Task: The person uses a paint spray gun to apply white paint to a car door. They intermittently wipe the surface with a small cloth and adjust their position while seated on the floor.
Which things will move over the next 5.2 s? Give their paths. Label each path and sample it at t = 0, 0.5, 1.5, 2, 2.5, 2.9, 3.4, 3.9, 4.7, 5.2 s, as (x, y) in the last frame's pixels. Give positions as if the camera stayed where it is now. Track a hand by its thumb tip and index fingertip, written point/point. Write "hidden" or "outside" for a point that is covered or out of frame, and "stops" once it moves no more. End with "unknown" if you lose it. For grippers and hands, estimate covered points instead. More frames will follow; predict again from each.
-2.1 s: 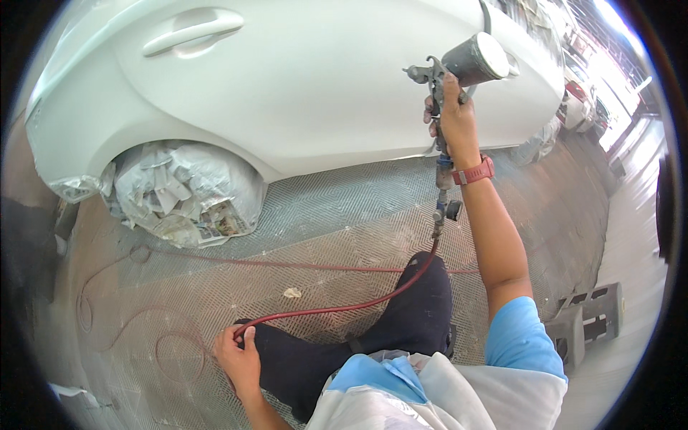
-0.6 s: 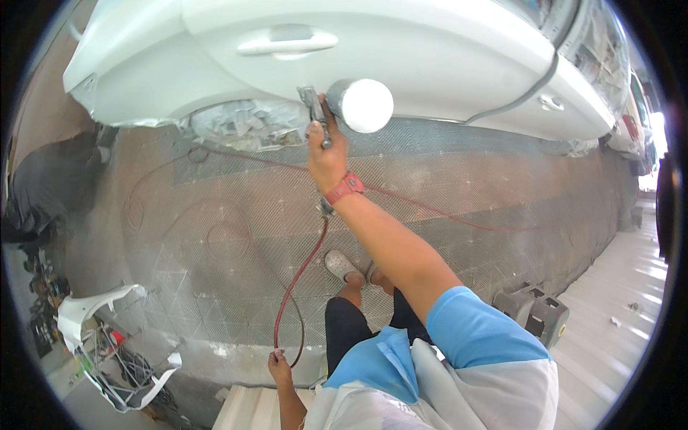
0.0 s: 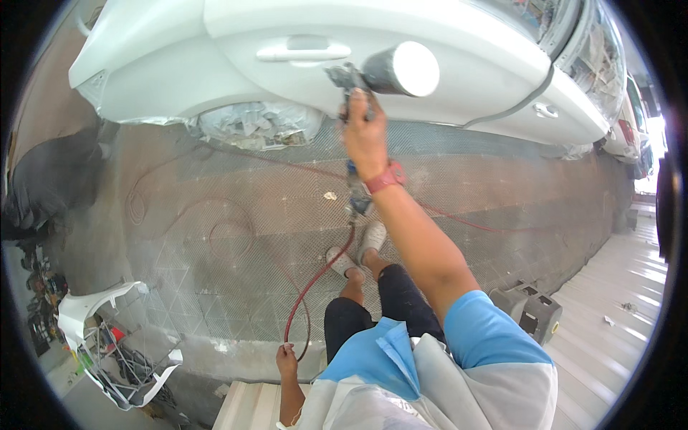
paint spray gun with white-lidded cup: (371, 80) (525, 124) (486, 86) (285, 50) (402, 34) (543, 98) (576, 112) (550, 65) outside outside
red air hose: (313, 282) (398, 264) (354, 274) (292, 288) (332, 283) (395, 275) (439, 254) (404, 263) (297, 281) (388, 276)
left hand: (287, 343)/(292, 347) (318, 302)/(312, 306) (276, 312)/(275, 315) (247, 333)/(249, 336) (263, 320)/(261, 321) (297, 300)/(291, 299) (333, 287)/(325, 285) (291, 291)/(287, 292) (249, 320)/(252, 322) (281, 296)/(282, 295)
right hand: (353, 91)/(344, 96) (522, 128)/(503, 134) (478, 87)/(458, 95) (256, 65)/(270, 64) (387, 36)/(373, 53) (538, 98)/(519, 104) (577, 105)/(560, 110) (547, 59)/(526, 72) outside/(206, 7) outside

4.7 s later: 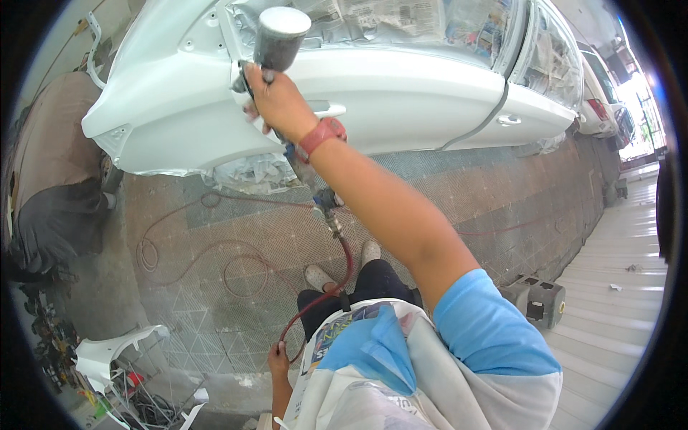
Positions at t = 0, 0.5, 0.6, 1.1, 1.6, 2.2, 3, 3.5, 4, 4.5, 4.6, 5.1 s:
paint spray gun with white-lidded cup: (267, 64) (430, 34) (459, 42) (524, 64) (544, 82) (372, 22) (354, 214) (426, 287) (463, 278) (502, 254) (513, 253) (537, 298)
red air hose: (328, 293) (398, 278) (412, 276) (453, 258) (449, 239) (375, 267) (269, 350) (486, 290) (510, 288) (540, 263) (544, 261) (560, 267)
left hand: (282, 342)/(283, 344) (311, 314)/(310, 314) (319, 307)/(317, 307) (354, 290)/(349, 289) (363, 284)/(355, 285) (305, 320)/(306, 324) (240, 293)/(237, 291) (396, 303)/(397, 286) (458, 291)/(448, 295) (498, 264)/(496, 265) (510, 264)/(508, 263) (537, 302)/(536, 297)
right hand: (252, 63)/(248, 88) (419, 24)/(414, 47) (450, 32)/(443, 53) (518, 56)/(510, 71) (533, 68)/(524, 81) (355, 18)/(346, 47) (321, 213)/(342, 201) (422, 307)/(421, 286) (474, 338)/(477, 324) (493, 360)/(489, 364) (509, 352)/(505, 357) (546, 320)/(551, 320)

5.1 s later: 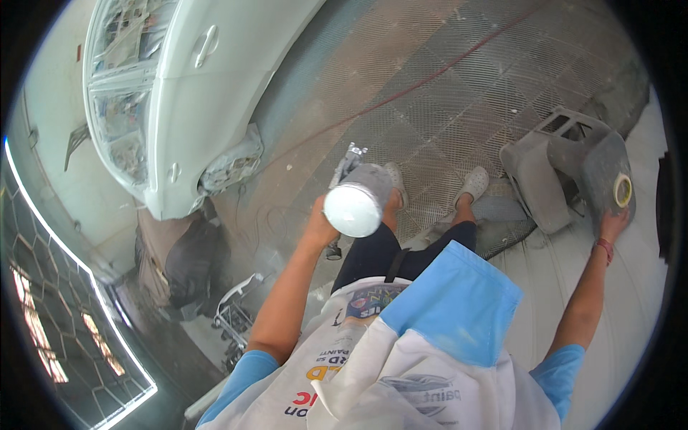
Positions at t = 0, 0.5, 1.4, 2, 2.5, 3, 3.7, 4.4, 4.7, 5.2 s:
paint spray gun with white-lidded cup: (354, 198) (423, 178) (411, 181) (352, 202) (324, 226) (303, 243) (245, 275) (208, 251) (197, 237) (193, 230)
red air hose: (349, 118) (357, 93) (340, 103) (317, 120) (294, 135) (224, 214) (199, 246) (180, 225) (176, 220) (176, 212)
roll of masking tape: (622, 190) (579, 158) (424, 223) (632, 189) (621, 194) (621, 194) hidden hidden hidden hidden
small piece of masking tape: hidden hidden hidden hidden hidden hidden (249, 275) (207, 249) (199, 238) (193, 232)
left hand: (351, 208)/(351, 196) (410, 191)/(406, 185) (397, 196)/(394, 188) (351, 213)/(352, 209) (327, 242)/(330, 236) (299, 263)/(303, 258) (250, 281)/(251, 274) (210, 253)/(212, 250) (199, 241)/(201, 237) (194, 235)/(196, 229)
right hand: (612, 204)/(625, 203) (573, 179)/(577, 173) (423, 210)/(424, 203) (624, 185)/(630, 181) (586, 165)/(594, 162) (308, 245)/(305, 236) (246, 271)/(248, 269) (206, 251)/(208, 246) (198, 240)/(200, 236) (192, 231)/(193, 230)

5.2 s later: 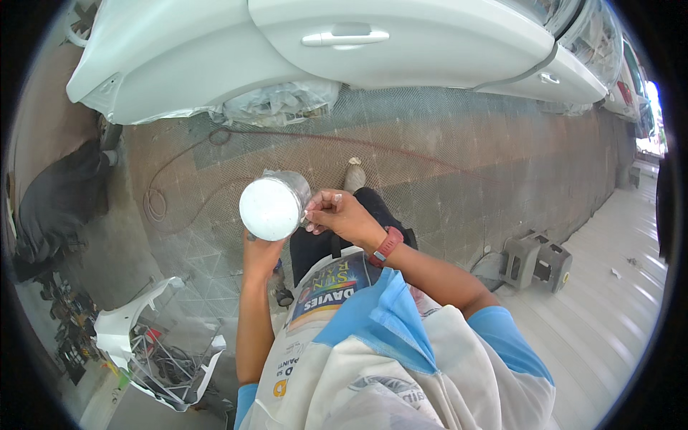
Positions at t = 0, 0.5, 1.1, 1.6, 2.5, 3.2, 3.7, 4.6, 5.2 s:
paint spray gun with white-lidded cup: (274, 205) (273, 178) (265, 164) (286, 162) (287, 177) (299, 174) stops
red air hose: (323, 138) (327, 117) (370, 118) (370, 122) (364, 115) stops
small piece of masking tape: (305, 218) (305, 186) (306, 168) (320, 172) (450, 35) (445, 28) stops
left hand: (294, 224)/(276, 205) (292, 194)/(276, 176) (283, 180)/(272, 167) (285, 178)/(286, 162) (292, 189)/(287, 180) (300, 181)/(297, 174) (301, 178)/(299, 172) (301, 179)/(299, 173) (299, 184)/(298, 178)
right hand: (307, 214)/(308, 213) (307, 187)/(305, 178) (311, 169)/(306, 163) (322, 166)/(322, 164) (452, 40)/(454, 39) (449, 34)/(451, 33) stops

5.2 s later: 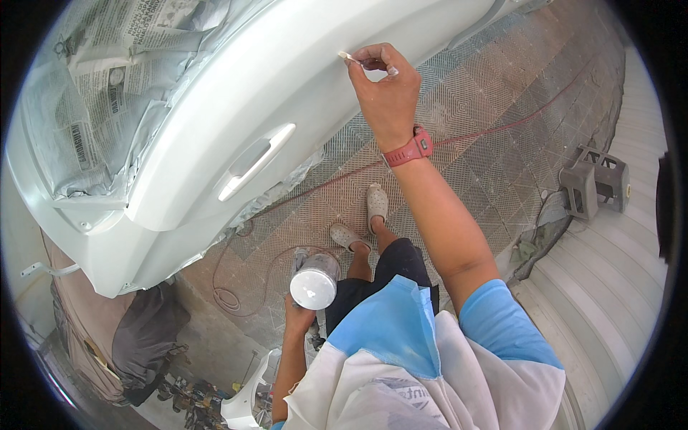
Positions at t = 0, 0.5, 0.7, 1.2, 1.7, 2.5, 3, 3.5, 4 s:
paint spray gun with white-lidded cup: (314, 282) (315, 282) (315, 282) (315, 281) (308, 280) (303, 291) (317, 300) (332, 297) (340, 280)
red air hose: (344, 175) (343, 175) (343, 175) (343, 175) (342, 178) (355, 200) (352, 212) (343, 209) (381, 183)
small piece of masking tape: (343, 55) (345, 55) (344, 55) (347, 54) (370, 121) (425, 284) (410, 262) (423, 264) (427, 248)
left hand: (317, 294)/(315, 286) (316, 294)/(314, 286) (317, 293)/(314, 284) (317, 293)/(315, 285) (314, 287)/(307, 276) (305, 301)/(303, 288) (316, 311)/(315, 303) (323, 310)/(322, 302) (335, 293)/(330, 282)
right hand: (355, 62)/(358, 57) (356, 61)/(360, 57) (355, 62)/(360, 59) (356, 60)/(363, 57) (371, 131)/(382, 126) (421, 283)/(424, 283) (409, 264)/(411, 263) (425, 265)/(427, 263) (427, 250)/(429, 250)

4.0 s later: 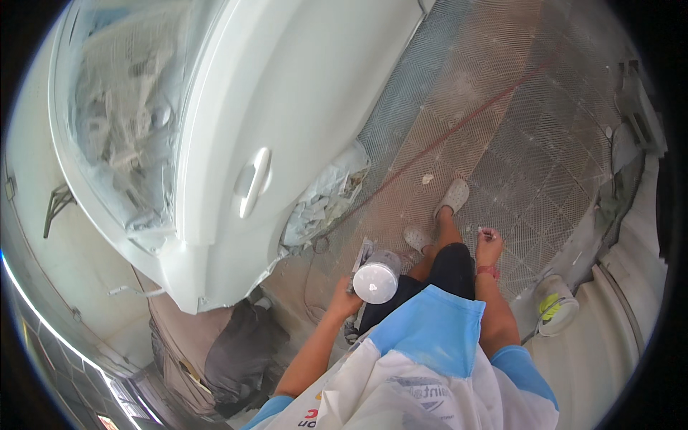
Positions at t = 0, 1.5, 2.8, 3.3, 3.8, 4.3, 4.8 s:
paint spray gun with white-lidded cup: (375, 276) (393, 246) (365, 246) stops
red air hose: (398, 172) (401, 160) (376, 170) stops
small piece of masking tape: (480, 230) (422, 119) (370, 59) stops
left hand: (369, 289)/(366, 278) (388, 245)/(387, 242) (362, 250)/(364, 245) stops
right hand: (481, 232)/(483, 231) (424, 123)/(426, 122) (374, 61)/(377, 62) stops

